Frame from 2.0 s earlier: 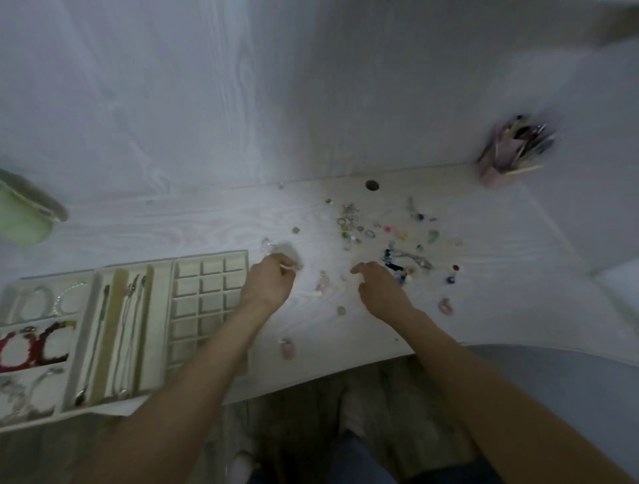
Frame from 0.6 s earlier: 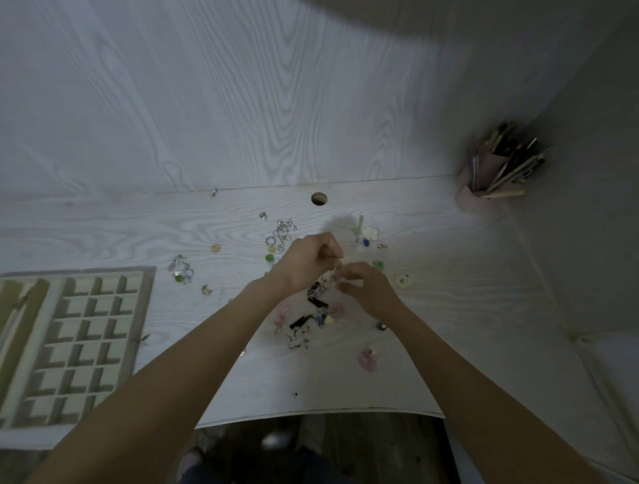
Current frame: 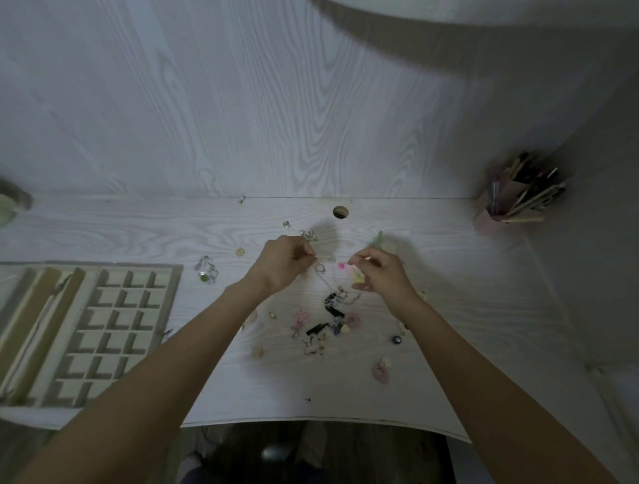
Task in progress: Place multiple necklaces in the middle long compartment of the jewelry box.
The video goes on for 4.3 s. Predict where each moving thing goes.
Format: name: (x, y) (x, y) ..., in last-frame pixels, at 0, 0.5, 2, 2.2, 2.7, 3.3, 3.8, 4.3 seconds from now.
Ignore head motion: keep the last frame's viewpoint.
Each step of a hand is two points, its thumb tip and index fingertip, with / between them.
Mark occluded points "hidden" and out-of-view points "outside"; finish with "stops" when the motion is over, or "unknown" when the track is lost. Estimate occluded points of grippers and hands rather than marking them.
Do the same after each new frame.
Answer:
thin silver chain necklace: (329, 282) (292, 236) outside outside outside (1, 352) (12, 339) (32, 314)
left hand: (311, 254)/(311, 257) (259, 215)/(262, 219) outside outside outside outside/(3, 387) outside/(9, 351) (18, 335)/(34, 317)
right hand: (350, 258)/(348, 266) (325, 277)/(328, 284) (33, 296)/(18, 299) (52, 286)/(33, 294) (68, 290)/(53, 292) (58, 282)/(53, 285) (68, 283)/(57, 286) (84, 274)/(76, 282)

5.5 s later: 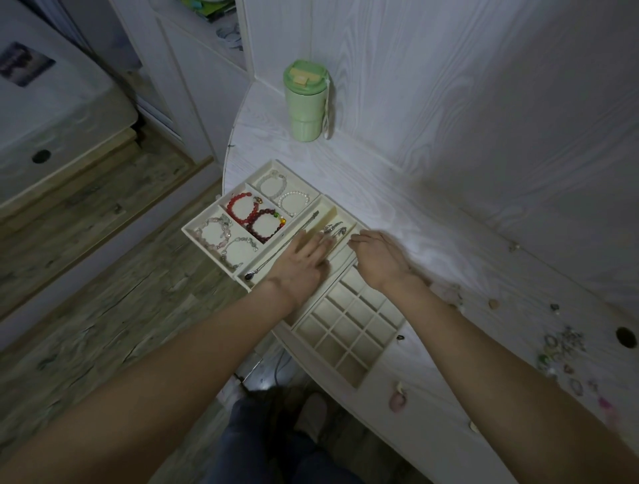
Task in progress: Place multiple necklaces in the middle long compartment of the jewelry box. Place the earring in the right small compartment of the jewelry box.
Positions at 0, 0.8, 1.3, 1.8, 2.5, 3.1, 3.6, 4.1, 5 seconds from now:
thin silver chain necklace: (339, 254) (339, 253) (327, 263) (326, 266) (328, 264) (342, 253) stops
right hand: (354, 252)/(346, 238) (359, 255)/(348, 241) (344, 264)/(338, 253) (341, 273)/(333, 261) (344, 272)/(327, 253) (340, 275)/(324, 254) (423, 303)/(412, 279) (601, 383)/(594, 355) (581, 347)/(591, 345)

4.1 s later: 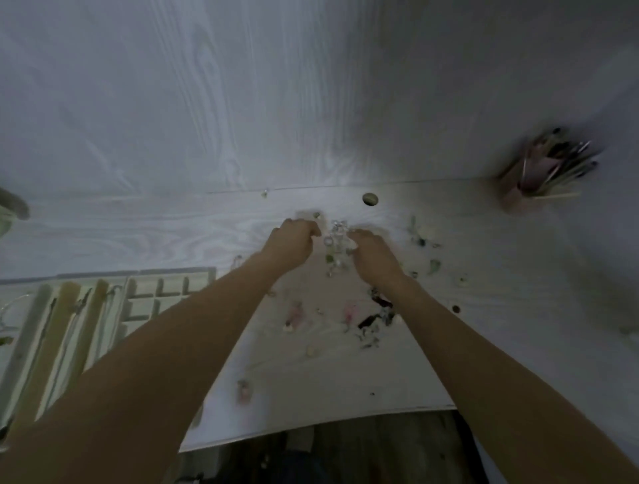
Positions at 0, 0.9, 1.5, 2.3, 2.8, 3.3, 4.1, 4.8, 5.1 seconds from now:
silver necklace with pendant: (338, 230) (341, 228) (341, 226) (318, 209) (291, 234) (264, 227) (218, 237) (242, 224) (210, 254)
left hand: (302, 235)/(316, 231) (326, 230)/(328, 228) (323, 225)/(327, 202) (297, 215)/(298, 230) (282, 231)/(305, 223) (262, 238)/(274, 213) (209, 246)/(226, 236) (256, 247)/(264, 228) (209, 250)/(211, 263)
right hand: (357, 248)/(347, 231) (347, 229)/(353, 222) (341, 209)/(345, 207) (362, 186)/(365, 182) (334, 212)/(325, 210) (269, 225)/(272, 222) (236, 215)/(236, 224) (242, 199)/(241, 196) (250, 211)/(246, 211)

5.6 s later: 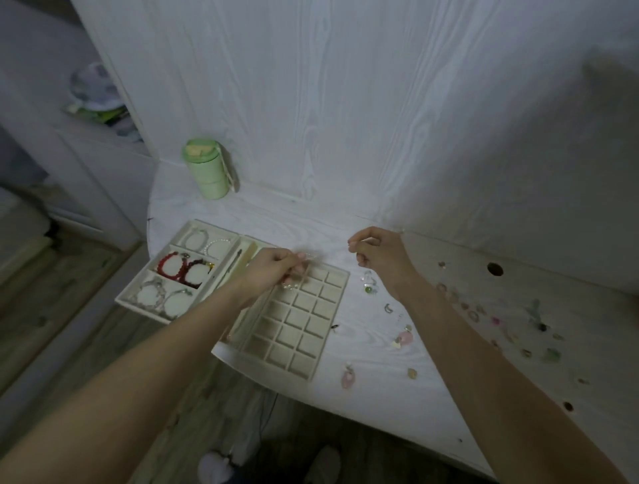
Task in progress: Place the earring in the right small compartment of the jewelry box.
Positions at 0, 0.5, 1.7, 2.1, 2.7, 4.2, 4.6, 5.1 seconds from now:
silver necklace with pendant: (308, 267) (253, 289) (248, 304) (247, 296) (250, 295) stops
left hand: (304, 254)/(302, 271) (247, 293)/(248, 297) (252, 314)/(259, 313) (240, 293)/(252, 287) (245, 279)/(253, 279) (247, 269)/(256, 264) (250, 271)/(259, 266) (240, 271)/(255, 261)
right hand: (352, 250)/(351, 247) (294, 263)/(293, 261) (268, 266)/(263, 263) (273, 257)/(267, 255) (284, 251)/(273, 254) (281, 249)/(277, 257) (289, 259)/(279, 264) (288, 253)/(280, 254)

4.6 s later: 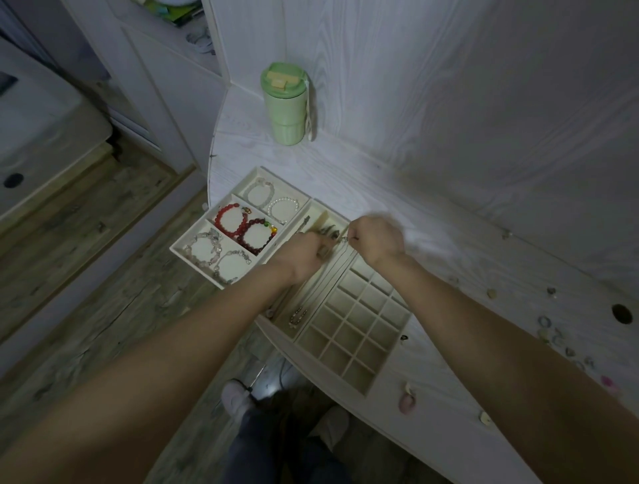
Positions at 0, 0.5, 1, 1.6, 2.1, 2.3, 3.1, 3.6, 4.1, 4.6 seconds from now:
silver necklace with pendant: (321, 281) (321, 280) (321, 280) (323, 284) (321, 287) (320, 287) (320, 286) (335, 283) stops
left hand: (322, 252)/(332, 245) (311, 249)/(328, 238) (279, 292)/(301, 278) (256, 311)/(283, 291) (252, 310)/(283, 288) (251, 309)/(283, 286) (272, 312)/(295, 291) (301, 302)/(307, 289) (429, 318)/(434, 306) (472, 327)/(474, 327)
right hand: (367, 244)/(353, 247) (368, 237)/(357, 235) (315, 298)/(306, 294) (294, 318)/(293, 308) (288, 316)/(281, 314) (284, 318)/(277, 318) (306, 307)/(296, 291) (326, 303)/(313, 283) (476, 340)/(469, 313) (475, 332)/(470, 330)

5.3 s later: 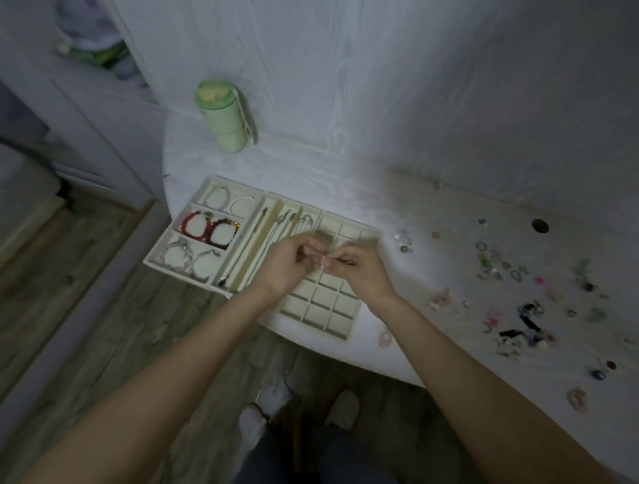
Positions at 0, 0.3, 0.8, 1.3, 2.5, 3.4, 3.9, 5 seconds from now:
small crescent earring: (326, 262) (295, 296) (294, 305) (294, 313) hidden hidden hidden hidden
left hand: (315, 259)/(326, 252) (252, 297)/(282, 279) (241, 310)/(283, 294) (243, 311)/(282, 296) (248, 306)/(284, 289) (250, 297)/(283, 287) (247, 298)/(284, 289) (391, 323)/(397, 292)
right hand: (321, 262)/(323, 264) (297, 297)/(297, 301) (292, 308)/(294, 306) (306, 301)/(304, 297) (296, 297)/(306, 299) (303, 299)/(306, 287) (295, 305)/(297, 303) (439, 310)/(430, 290)

